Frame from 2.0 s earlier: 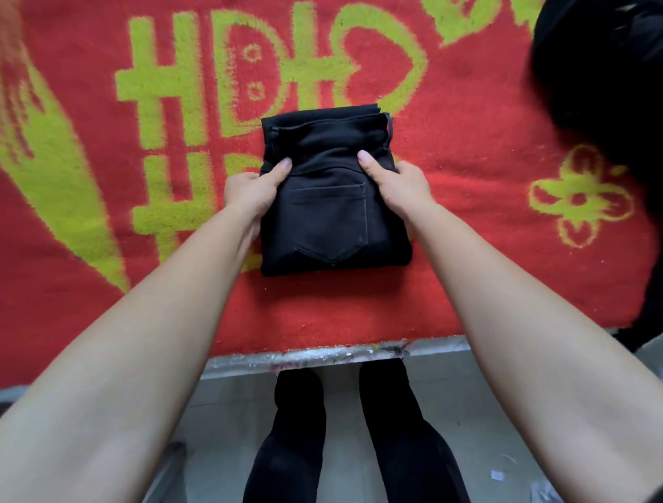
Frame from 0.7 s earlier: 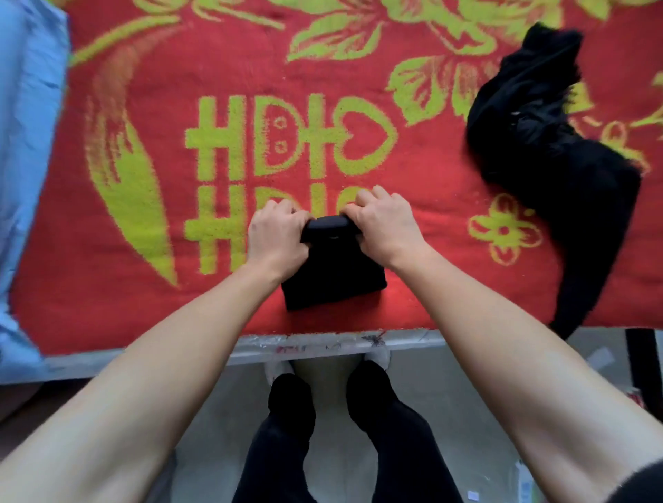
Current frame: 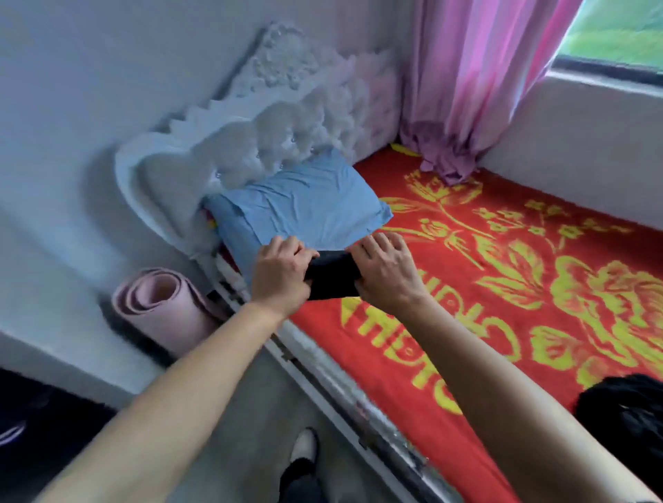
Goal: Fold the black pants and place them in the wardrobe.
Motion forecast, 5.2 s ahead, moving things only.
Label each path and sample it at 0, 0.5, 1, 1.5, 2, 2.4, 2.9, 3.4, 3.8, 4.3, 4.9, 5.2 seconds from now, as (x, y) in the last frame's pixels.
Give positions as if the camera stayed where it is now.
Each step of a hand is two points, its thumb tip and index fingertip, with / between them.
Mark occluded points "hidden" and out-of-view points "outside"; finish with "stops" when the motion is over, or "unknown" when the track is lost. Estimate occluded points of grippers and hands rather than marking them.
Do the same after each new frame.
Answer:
folded black pants: (333, 275) outside outside outside outside outside (58, 497) (54, 498) outside (56, 466) (30, 401) (77, 384)
left hand: (298, 283)/(308, 260) outside outside outside outside outside (31, 495)/(24, 486) (17, 502)/outside outside (34, 478)/(35, 470) outside/(0, 417) (46, 416)/(49, 403)
right hand: (363, 282)/(361, 260) (43, 457)/(29, 411) outside outside outside outside/(30, 499) (55, 480)/(71, 455) (68, 481)/(87, 466) (62, 491)/(80, 485) (75, 463)/(80, 459) (54, 401)/(57, 384) (95, 383)/(98, 370)

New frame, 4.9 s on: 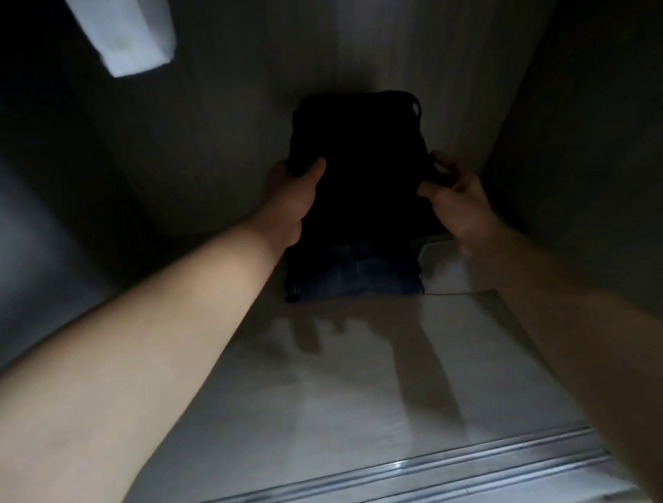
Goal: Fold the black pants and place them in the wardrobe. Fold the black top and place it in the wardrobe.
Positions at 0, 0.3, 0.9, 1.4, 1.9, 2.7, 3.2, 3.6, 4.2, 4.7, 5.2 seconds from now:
folded black pants: (359, 169) (431, 192) (466, 225) (464, 224) (568, 205) hidden hidden hidden hidden hidden hidden
left hand: (326, 156)/(315, 162) (401, 205)/(390, 191) (445, 231)/(428, 207) (442, 261)/(433, 234) (447, 292)/(413, 235) unknown
right hand: (416, 187)/(428, 157) (484, 202)/(497, 180) (502, 235)/(506, 221) (507, 273)/(523, 241) (564, 312)/(585, 256) unknown

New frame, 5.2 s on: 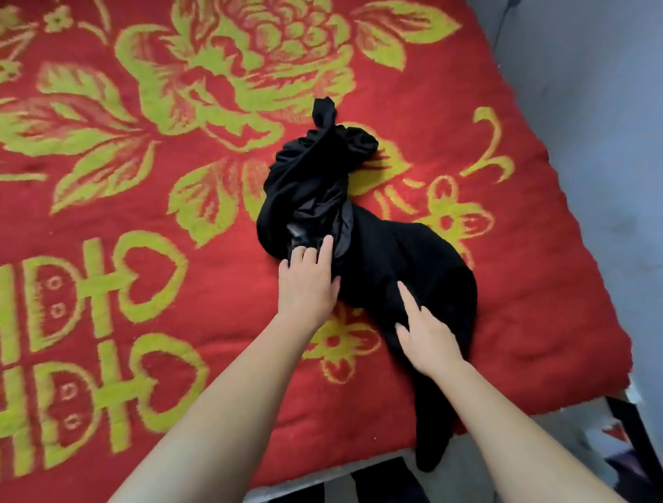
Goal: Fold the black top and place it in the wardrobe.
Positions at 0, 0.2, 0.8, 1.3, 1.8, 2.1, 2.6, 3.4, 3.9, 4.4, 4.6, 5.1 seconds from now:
black long-sleeved top: (409, 272) (373, 290) (321, 340) (242, 320) (315, 311) (297, 325) (301, 302) (301, 306) (246, 316) outside hidden (168, 329)
black shirt with gray print: (309, 197) (296, 210) (224, 296) (68, 204) (179, 263) (154, 263) (143, 279) (153, 285) (153, 285) outside hidden (192, 228)
left hand: (337, 276)/(326, 237) (271, 297)/(282, 279) (141, 374)/(155, 352) outside (177, 391)/(185, 381) (119, 373)/(136, 356) (102, 419)/(96, 432) (295, 365)/(274, 343) (188, 324)/(192, 329) unknown
right hand: (395, 323)/(402, 279) (344, 359)/(345, 327) (251, 248)/(272, 205) (228, 59)/(239, 36) (339, 324)/(346, 314) (283, 280)/(278, 250) (248, 383)/(239, 363) (325, 309)/(338, 280) (307, 343)/(285, 303) unknown

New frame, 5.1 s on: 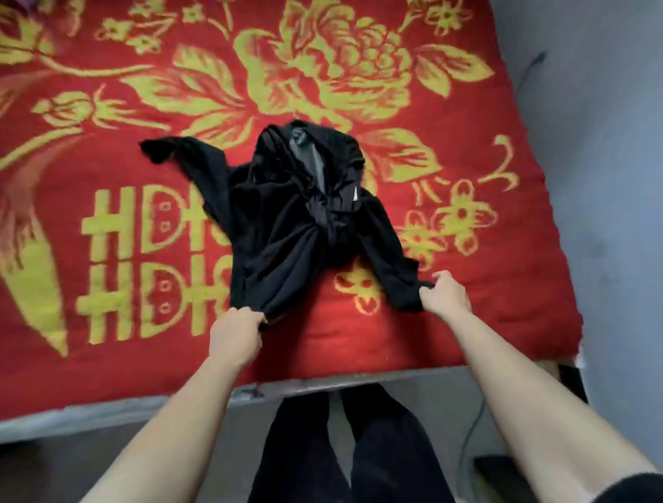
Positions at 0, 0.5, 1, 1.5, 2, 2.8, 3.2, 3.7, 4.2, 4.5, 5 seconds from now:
black long-sleeved top: (275, 239) (274, 247) (282, 243) (285, 265) (297, 274) (299, 283) (299, 299) (288, 294) (253, 209) (231, 287) (173, 469)
black shirt with gray print: (316, 171) (304, 165) (304, 165) (330, 199) (327, 199) (339, 176) stops
left hand: (257, 326)/(267, 317) (267, 299)/(238, 275) (282, 329)/(283, 319) (290, 367)/(297, 365) (277, 273)/(237, 264) (259, 298)/(249, 297) (273, 261)/(262, 257) (246, 257)/(229, 253) (101, 153)/(54, 155) (60, 302)/(42, 289) outside
right hand: (426, 290)/(434, 281) (329, 247)/(347, 209) (349, 171)/(385, 154) (374, 290)/(372, 268) (343, 267)/(359, 230) (350, 228)/(347, 204) (350, 256)/(362, 251) (334, 238)/(348, 234) (345, 144)/(383, 151) (339, 319)/(371, 295) (384, 362)/(389, 329)

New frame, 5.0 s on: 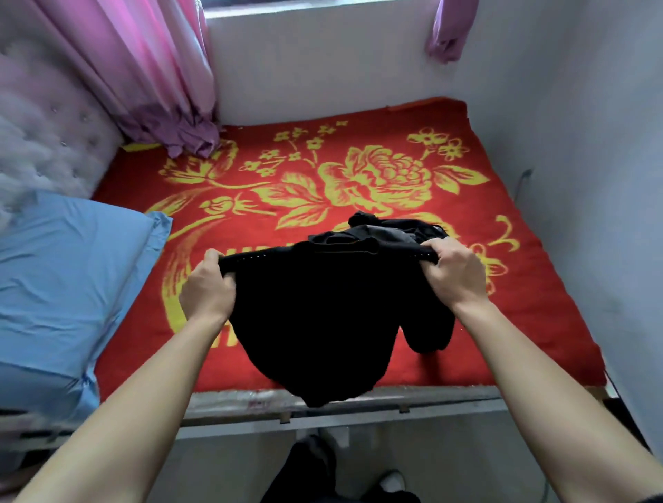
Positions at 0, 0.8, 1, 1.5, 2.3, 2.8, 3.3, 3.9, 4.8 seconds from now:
black long-sleeved top: (321, 316) (258, 200) (282, 251) (298, 297) (295, 296) (294, 300) (300, 305) (300, 294) (301, 306)
left hand: (225, 270)/(221, 263) (173, 209)/(171, 203) (206, 296)/(212, 285) (236, 362)/(242, 355) (261, 274)/(253, 274) (249, 256)/(240, 254) (282, 271)/(274, 255) (329, 324)/(322, 299) (247, 299)/(260, 313)
right hand: (419, 256)/(420, 247) (340, 196)/(355, 198) (340, 275)/(347, 275) (345, 352)/(352, 347) (322, 274)/(327, 268) (343, 249)/(350, 238) (315, 272)/(320, 259) (363, 274)/(383, 272) (300, 350)/(299, 327)

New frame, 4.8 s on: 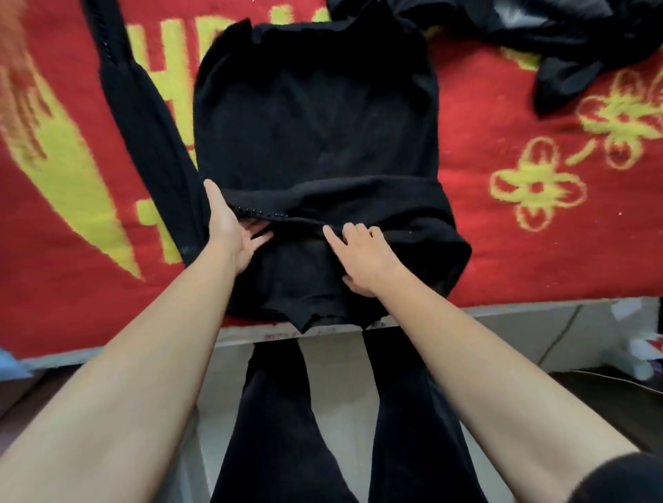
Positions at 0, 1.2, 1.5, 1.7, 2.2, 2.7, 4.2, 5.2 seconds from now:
black long-sleeved top: (321, 171) (320, 166) (324, 164) (323, 164) (320, 163) (318, 164) (326, 172) (327, 247)
left hand: (214, 179)/(247, 196) (170, 182)/(159, 170) (265, 217)/(262, 195) (289, 267)/(290, 230) (267, 259)/(285, 218) (270, 240)/(278, 219) (239, 28)/outside (268, 339)/(273, 315)
right hand: (339, 268)/(329, 223) (327, 258)/(336, 244) (334, 227)/(333, 234) (370, 184)/(359, 199) (328, 187)/(330, 181) (372, 165)/(374, 180) (402, 34)/(399, 6) (409, 334)/(400, 308)

